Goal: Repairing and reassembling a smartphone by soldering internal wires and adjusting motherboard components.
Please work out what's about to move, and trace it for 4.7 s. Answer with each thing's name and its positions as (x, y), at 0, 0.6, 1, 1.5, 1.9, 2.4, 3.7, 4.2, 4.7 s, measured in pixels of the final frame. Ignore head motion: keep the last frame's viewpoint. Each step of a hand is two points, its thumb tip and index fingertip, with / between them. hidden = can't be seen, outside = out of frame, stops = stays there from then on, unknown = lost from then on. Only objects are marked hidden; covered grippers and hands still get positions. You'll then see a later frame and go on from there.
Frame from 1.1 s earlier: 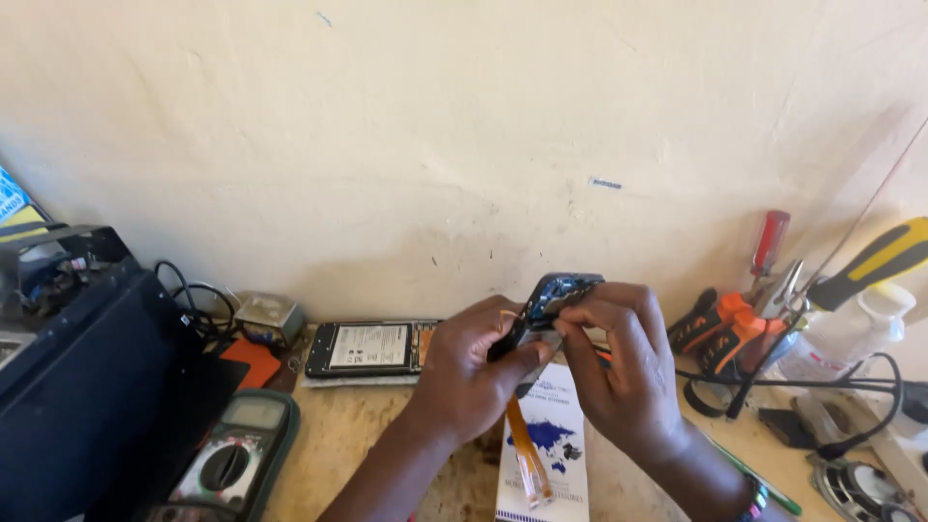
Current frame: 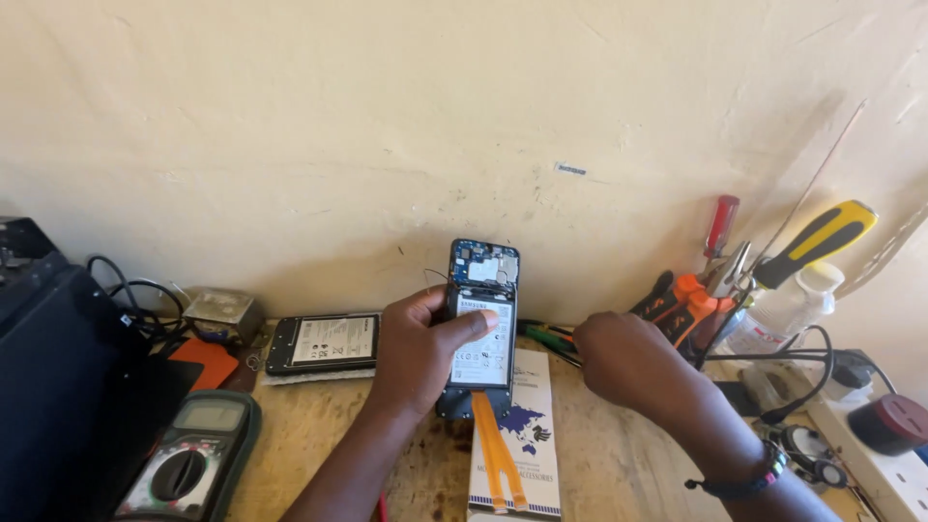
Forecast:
opened Samsung smartphone with orange flex cable: (480, 331) (488, 335) (492, 331) (491, 333) (488, 334) (480, 324) (499, 349) (508, 343) (501, 327)
metal tweezers: hidden (598, 239) (553, 278) (554, 289) (548, 304) (586, 284) (573, 390) stops
left hand: (496, 320)/(490, 298) (501, 323)/(502, 307) (509, 320)/(511, 298) (505, 314)/(509, 308) (507, 310)/(498, 336) (490, 310)/(495, 295) (516, 335)/(517, 322) (512, 344)/(509, 318) (493, 324)/(481, 294)
right hand: (595, 364)/(594, 365) (593, 270)/(580, 261) (536, 285)/(545, 275) (524, 296)/(537, 288) (513, 308)/(523, 300) (548, 297)/(557, 295) (542, 304)/(535, 300) (536, 291)/(541, 278) (524, 316)/(528, 264)

